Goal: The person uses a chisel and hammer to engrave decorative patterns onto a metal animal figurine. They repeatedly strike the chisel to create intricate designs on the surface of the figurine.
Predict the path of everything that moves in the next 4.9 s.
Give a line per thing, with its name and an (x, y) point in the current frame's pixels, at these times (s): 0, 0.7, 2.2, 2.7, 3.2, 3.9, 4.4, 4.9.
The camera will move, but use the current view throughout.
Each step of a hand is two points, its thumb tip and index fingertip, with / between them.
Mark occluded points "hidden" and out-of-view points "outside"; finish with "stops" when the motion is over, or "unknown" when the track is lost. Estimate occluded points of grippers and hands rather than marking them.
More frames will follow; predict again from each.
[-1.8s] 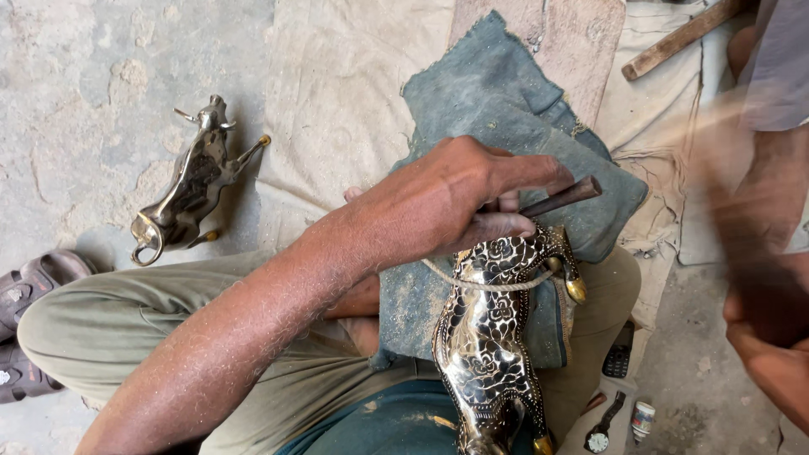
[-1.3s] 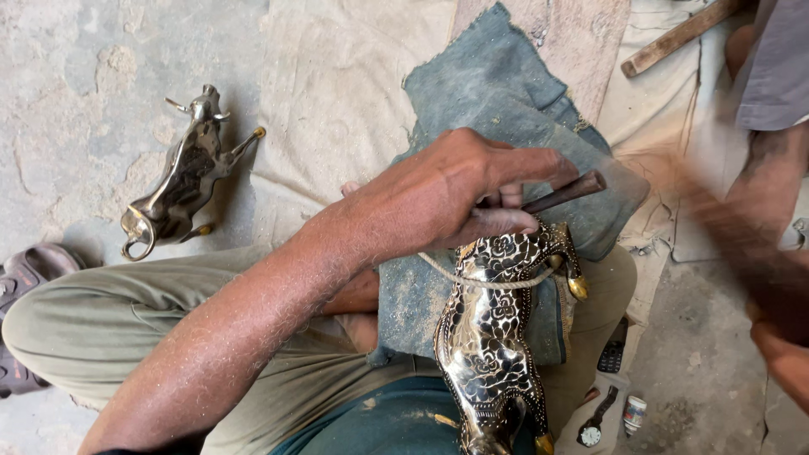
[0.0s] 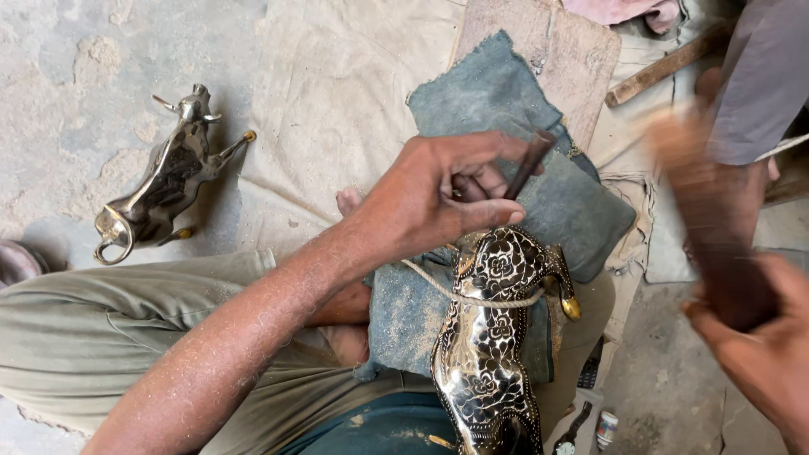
dark metal chisel: (525, 171) (551, 187) (537, 175) (533, 173) (523, 174) (516, 173) (510, 172) (504, 175)
flat wooden mallet stick: (708, 215) (708, 215) (795, 111) outside (755, 181) hidden hidden (733, 112)
left hand: (519, 211)/(536, 151) (531, 231)/(558, 164) (525, 222)/(543, 152) (519, 221)/(537, 152) (515, 217)/(528, 150) (506, 222)/(516, 155) (502, 221)/(511, 151) (498, 221)/(503, 152)
right hand: (691, 304)/(716, 282) (766, 275)/(787, 242) (761, 253)/(775, 218) (756, 251)/(766, 215) (759, 252)/(767, 217) (764, 247)/(769, 210) (761, 242)/(763, 203) (758, 244)/(758, 203)

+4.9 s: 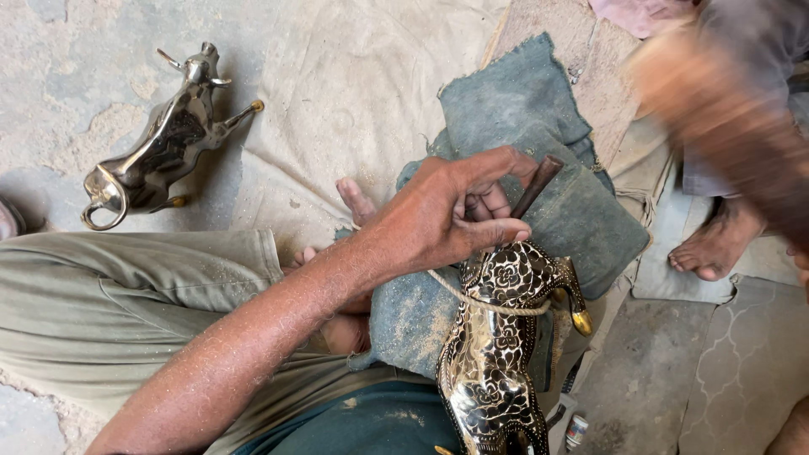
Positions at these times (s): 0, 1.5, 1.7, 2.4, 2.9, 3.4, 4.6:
dark metal chisel: (533, 190) (506, 255) hidden hidden hidden (511, 305) hidden
flat wooden mallet stick: (746, 145) (656, 238) (574, 332) (569, 333) (569, 334) (515, 346) hidden
left hand: (521, 235)/(535, 167) (510, 301)/(514, 273) (566, 392)/(584, 372) (538, 403)/(562, 396) (556, 394)/(581, 385) (523, 336)/(519, 318) (485, 283)/(519, 214)
right hand: (749, 275)/(755, 237) (614, 308)/(629, 282) (546, 349)/(561, 322) (539, 345)/(549, 328) (540, 342)/(550, 327) (503, 392)/(516, 352) (442, 390)/(455, 395)

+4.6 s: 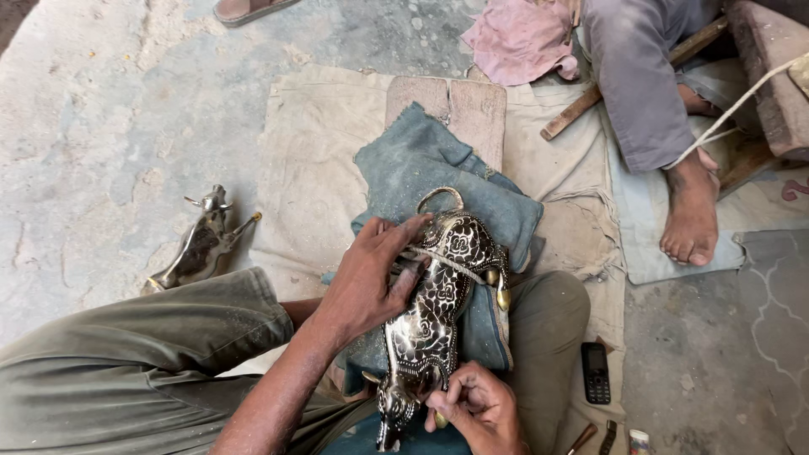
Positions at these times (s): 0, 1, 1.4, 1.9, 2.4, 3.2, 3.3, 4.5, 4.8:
dark metal chisel: hidden (364, 253) (390, 212) (427, 204) (444, 207) (449, 207) (450, 211) (455, 213) (459, 214)
flat wooden mallet stick: hidden hidden hidden (620, 266) (588, 182) (704, 164) (692, 213) (719, 159) (777, 234)
engraved black and gold bull figurine: (430, 316) (421, 300) stops
left hand: (415, 269)/(421, 210) (368, 270)/(380, 247) (405, 238)/(405, 219) (436, 236)/(431, 193) (444, 236)/(442, 195) (445, 240)/(449, 193) (446, 241)/(450, 193) (448, 242)/(458, 193) (452, 241)/(464, 197)
right hand: (441, 399)/(455, 402) (512, 312)/(515, 293) (494, 282)/(508, 252) (583, 307)/(597, 282) (651, 230)/(639, 199) (744, 247)/(728, 234) (747, 250)/(730, 239) (739, 276)/(736, 262) (734, 278)/(731, 266)

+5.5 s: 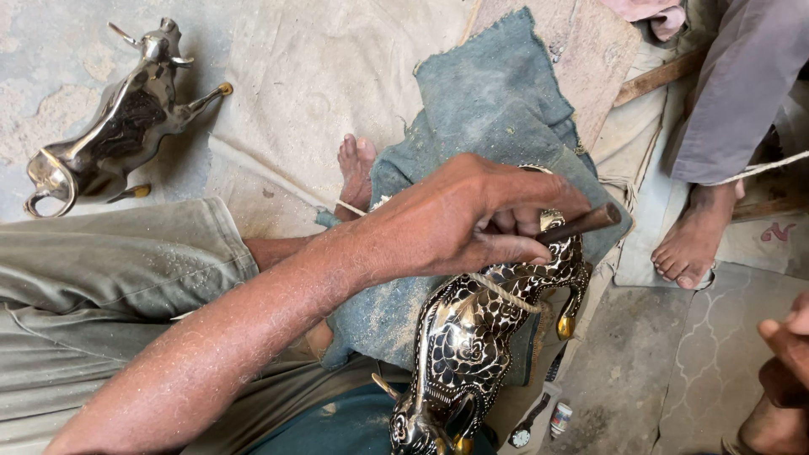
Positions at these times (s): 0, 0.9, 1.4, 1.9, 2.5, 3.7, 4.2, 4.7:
dark metal chisel: (575, 227) (479, 180) (482, 184) (494, 183) (498, 185) (509, 192) (590, 232) (593, 262)
flat wooden mallet stick: (786, 379) (728, 195) (693, 84) (660, 96) (653, 138) (671, 138) (792, 278) (721, 333)
left hand: (550, 260)/(588, 200) (505, 218)/(475, 206) (511, 223)/(478, 216) (515, 221)/(489, 207) (513, 221)/(500, 189) (526, 227)/(520, 186) (561, 262)/(611, 202) (564, 284)/(619, 239)
right hand: (734, 337)/(738, 325) (757, 277)/(762, 264) (746, 199)/(750, 186) (733, 175)/(737, 163) (714, 169)/(720, 160) (710, 180)/(720, 174) (704, 368)/(714, 364) (697, 391)/(717, 393)

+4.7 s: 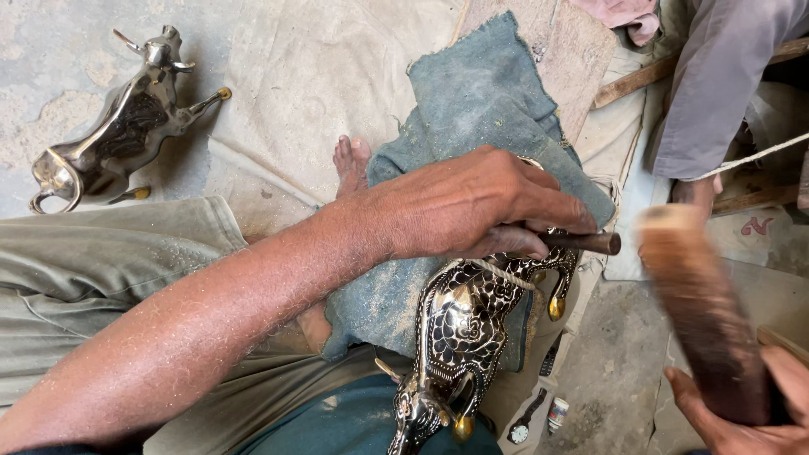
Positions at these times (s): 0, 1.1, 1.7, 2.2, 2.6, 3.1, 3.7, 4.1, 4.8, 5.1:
dark metal chisel: (578, 241) (582, 217) (507, 167) (514, 179) (584, 160) (515, 171) (536, 184) (540, 172) (549, 175) (548, 185)
flat wooden mallet stick: (705, 322) (691, 310) (695, 235) (698, 164) (755, 294) (677, 185) (639, 188) (645, 163) (608, 175) (547, 188)
left hand: (551, 263)/(601, 220) (554, 235)/(598, 198) (523, 210)/(516, 155) (528, 214)/(523, 156) (569, 195)/(591, 144) (538, 204)/(503, 188) (546, 203)/(536, 167) (545, 204)/(537, 173) (546, 212)/(548, 168) (548, 214)/(557, 167)
right hand: (685, 379)/(704, 381) (670, 364)/(693, 361) (716, 307)/(747, 293) (739, 272)/(782, 238) (679, 302)/(733, 252) (700, 260)/(718, 200) (696, 240)/(720, 168) (679, 235)/(677, 178) (664, 226)/(645, 197) (606, 226)/(607, 225)

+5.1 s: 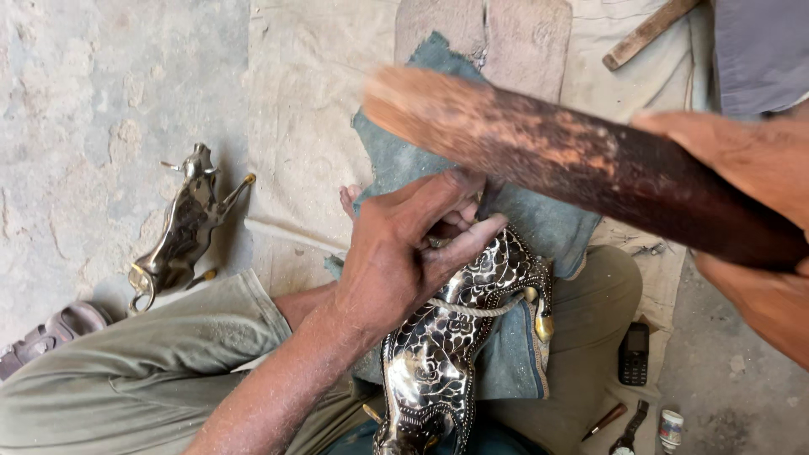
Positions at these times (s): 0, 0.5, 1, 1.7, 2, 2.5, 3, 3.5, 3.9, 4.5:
dark metal chisel: (487, 200) (501, 192) (505, 175) (555, 168) (566, 186) (563, 178) (561, 172) stops
flat wooden mallet stick: (594, 164) (589, 136) (608, 115) (766, 264) (783, 220) (747, 248) (775, 180) (768, 309) (716, 202) (778, 300)
left hand: (499, 229)/(489, 180) (503, 231)/(498, 174) (512, 215)/(517, 161) (536, 216)/(559, 162) (534, 228)/(569, 164) (537, 223)/(574, 149) (532, 216)/(564, 146) (532, 217)/(564, 141) (530, 218)/(560, 145) (534, 221)/(566, 141)
right hand: (681, 191)/(687, 188) (691, 216)/(700, 202) (687, 220)/(693, 182) (696, 278)/(701, 255) (715, 299)/(714, 285) (719, 306)/(721, 294) (708, 294)/(712, 282) (708, 291)/(708, 259) (709, 300)/(710, 266) (714, 302)/(711, 267)

